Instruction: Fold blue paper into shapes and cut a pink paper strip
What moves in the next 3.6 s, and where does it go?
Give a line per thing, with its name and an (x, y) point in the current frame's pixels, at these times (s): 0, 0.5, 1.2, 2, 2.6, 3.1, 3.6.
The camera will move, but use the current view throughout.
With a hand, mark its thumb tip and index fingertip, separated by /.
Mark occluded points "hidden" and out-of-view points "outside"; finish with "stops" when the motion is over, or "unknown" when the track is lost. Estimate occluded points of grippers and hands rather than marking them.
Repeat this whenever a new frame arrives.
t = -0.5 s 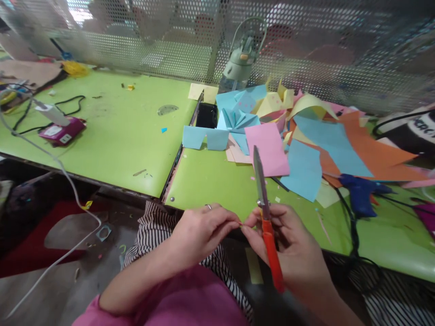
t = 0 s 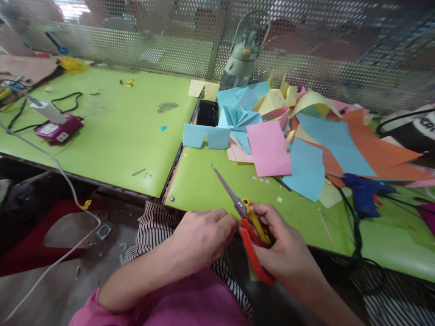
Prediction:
red and yellow handled scissors: (245, 220) (298, 205) (263, 226) (290, 203) (293, 206) (272, 209) (268, 233)
small pink paper strip: (245, 223) (247, 220) (245, 227) (244, 219) (244, 212) (233, 200) (238, 191)
left hand: (231, 229)/(234, 230) (251, 223)/(242, 220) (237, 224)/(237, 227) (247, 223)/(242, 219) (242, 213)/(238, 210) (234, 199)/(226, 202) (239, 192)/(228, 197)
right hand: (241, 229)/(246, 214) (249, 216)/(262, 213) (242, 233)/(254, 215) (249, 212)/(261, 206) (248, 209)/(262, 206) (245, 229)/(260, 207) (260, 254)/(260, 220)

